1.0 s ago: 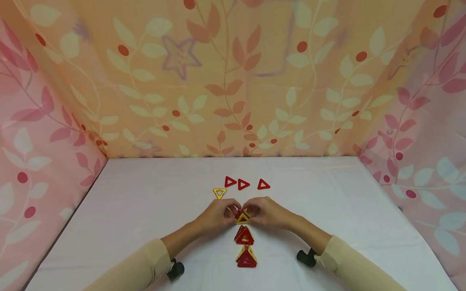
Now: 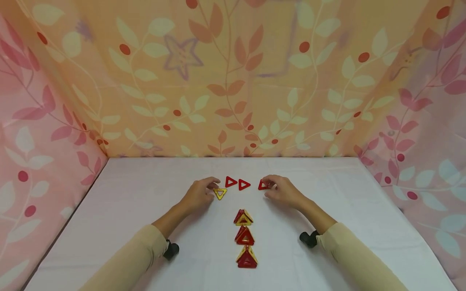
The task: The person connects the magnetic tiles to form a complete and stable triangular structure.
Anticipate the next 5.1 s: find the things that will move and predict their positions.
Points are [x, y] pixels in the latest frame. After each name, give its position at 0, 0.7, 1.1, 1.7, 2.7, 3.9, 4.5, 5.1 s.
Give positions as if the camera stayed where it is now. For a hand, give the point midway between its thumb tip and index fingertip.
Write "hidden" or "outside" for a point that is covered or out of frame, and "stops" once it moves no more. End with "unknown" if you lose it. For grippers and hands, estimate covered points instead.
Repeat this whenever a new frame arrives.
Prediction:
yellow triangle tile: [220, 193] [221, 194] [224, 195] [230, 197] [243, 198] stops
red triangle tile: [263, 185] [263, 187] [260, 192] [256, 196] [251, 197] stops
left hand: [216, 190] [220, 190] [222, 192] [228, 193] [240, 194] [241, 194] [241, 195] [240, 189]
right hand: [263, 188] [262, 186] [260, 190] [255, 195] [252, 196] [249, 193] [247, 197] [246, 197]

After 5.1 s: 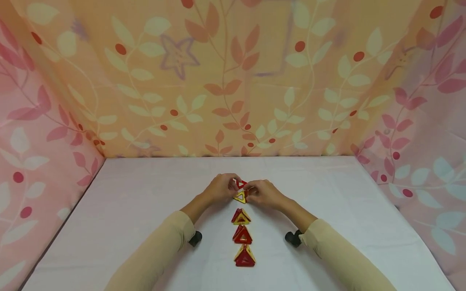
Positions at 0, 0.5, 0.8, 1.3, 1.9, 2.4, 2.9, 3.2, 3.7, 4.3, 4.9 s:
red triangle tile: [228, 181] [228, 182] [229, 183] [229, 190] [230, 191] [231, 191] [234, 191] stops
left hand: [238, 188] [227, 176] [226, 177] [227, 184] [229, 187] [231, 187] [234, 187] stops

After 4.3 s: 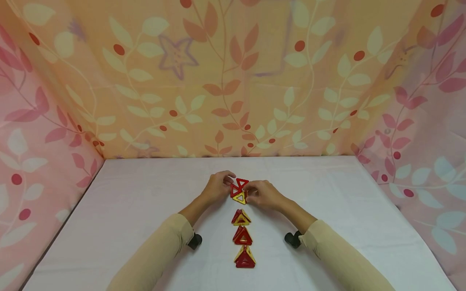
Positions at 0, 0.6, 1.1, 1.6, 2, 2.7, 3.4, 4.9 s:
yellow triangle tile: [240, 198] [240, 198] [240, 198] [241, 198] [241, 198] [241, 199] [243, 200] [253, 198]
red triangle tile: [245, 195] [245, 195] [245, 195] [244, 195] [245, 195] [244, 194] [247, 197] [258, 196]
red triangle tile: [235, 192] [236, 192] [236, 193] [238, 194] [240, 194] [239, 194] [242, 196] [254, 193]
left hand: [232, 184] [235, 184] [238, 187] [240, 189] [240, 190] [238, 190] [239, 196] [240, 181]
right hand: [244, 196] [244, 197] [243, 197] [243, 197] [243, 197] [243, 195] [248, 199] [257, 199]

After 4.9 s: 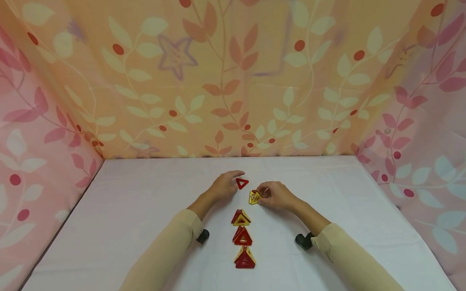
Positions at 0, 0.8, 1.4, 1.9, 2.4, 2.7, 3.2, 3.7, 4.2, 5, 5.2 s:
red triangle tile: [242, 184] [241, 188] [241, 194] [243, 195] [245, 197] [245, 197] [245, 196] [247, 196] [248, 196] stops
left hand: [240, 181] [238, 185] [238, 189] [241, 191] [242, 194] [242, 193] [242, 192] [246, 190] [249, 190] [252, 190] [253, 191]

